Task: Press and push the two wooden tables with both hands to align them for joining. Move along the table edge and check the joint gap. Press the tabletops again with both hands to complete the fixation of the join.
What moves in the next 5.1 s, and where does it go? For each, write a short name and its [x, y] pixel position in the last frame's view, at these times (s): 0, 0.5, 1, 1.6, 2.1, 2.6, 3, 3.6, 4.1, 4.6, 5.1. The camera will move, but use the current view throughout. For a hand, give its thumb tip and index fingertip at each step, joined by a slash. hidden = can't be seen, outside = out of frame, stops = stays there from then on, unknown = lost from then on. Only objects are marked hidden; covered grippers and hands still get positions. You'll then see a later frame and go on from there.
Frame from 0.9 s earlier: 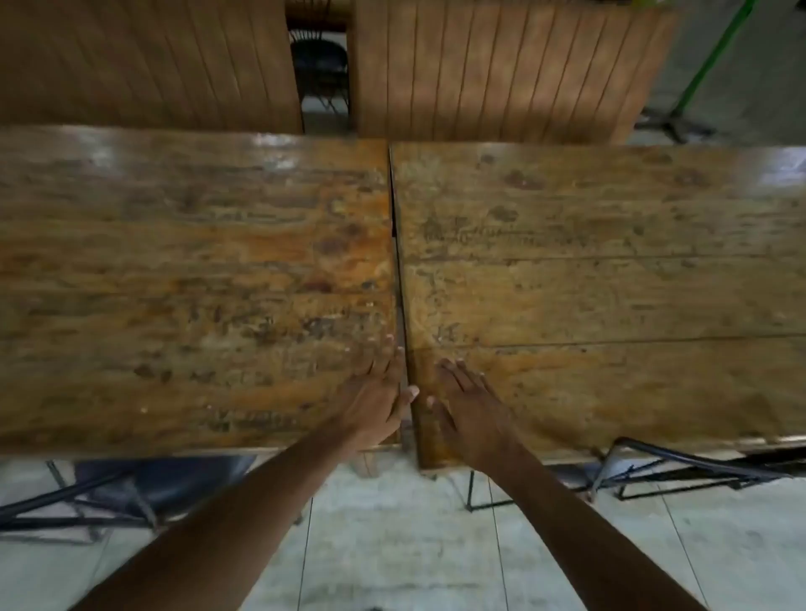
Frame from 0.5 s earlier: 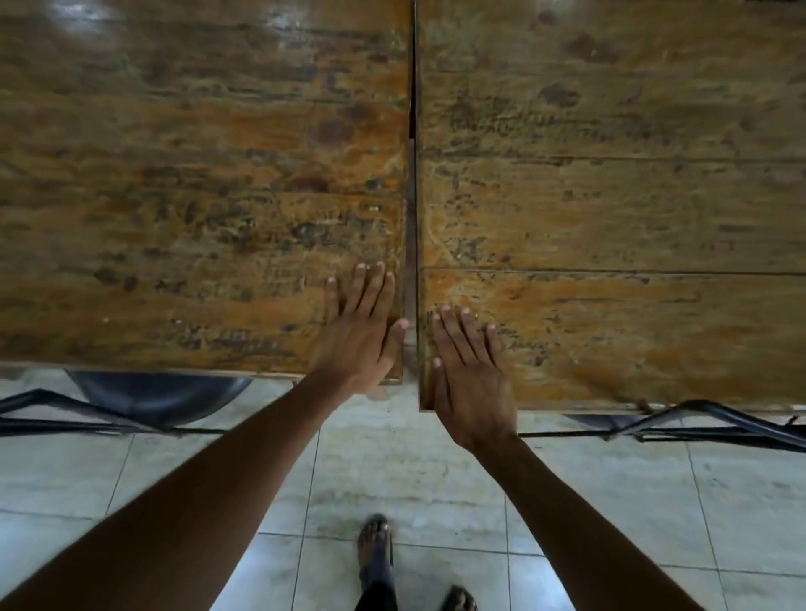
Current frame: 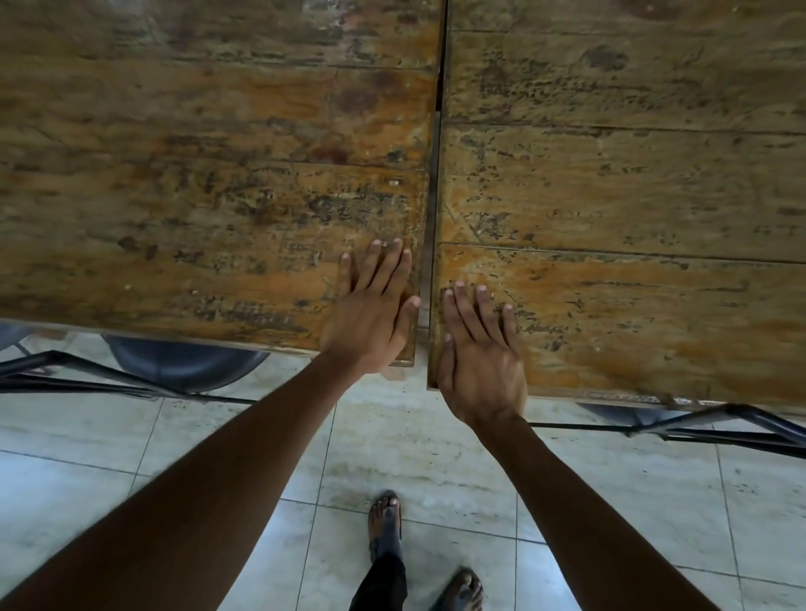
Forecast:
worn wooden table: [630, 183] [618, 168] [609, 162] [497, 40] hidden hidden hidden hidden hidden hidden hidden
left hand: [415, 296]/[403, 252] [412, 294]/[402, 252] [414, 300]/[404, 255] [7, 180]/outside outside outside outside outside outside outside outside
right hand: [451, 336]/[455, 292] [438, 309]/[445, 268] [435, 309]/[441, 267] [74, 183]/[89, 100] outside outside outside outside outside stops

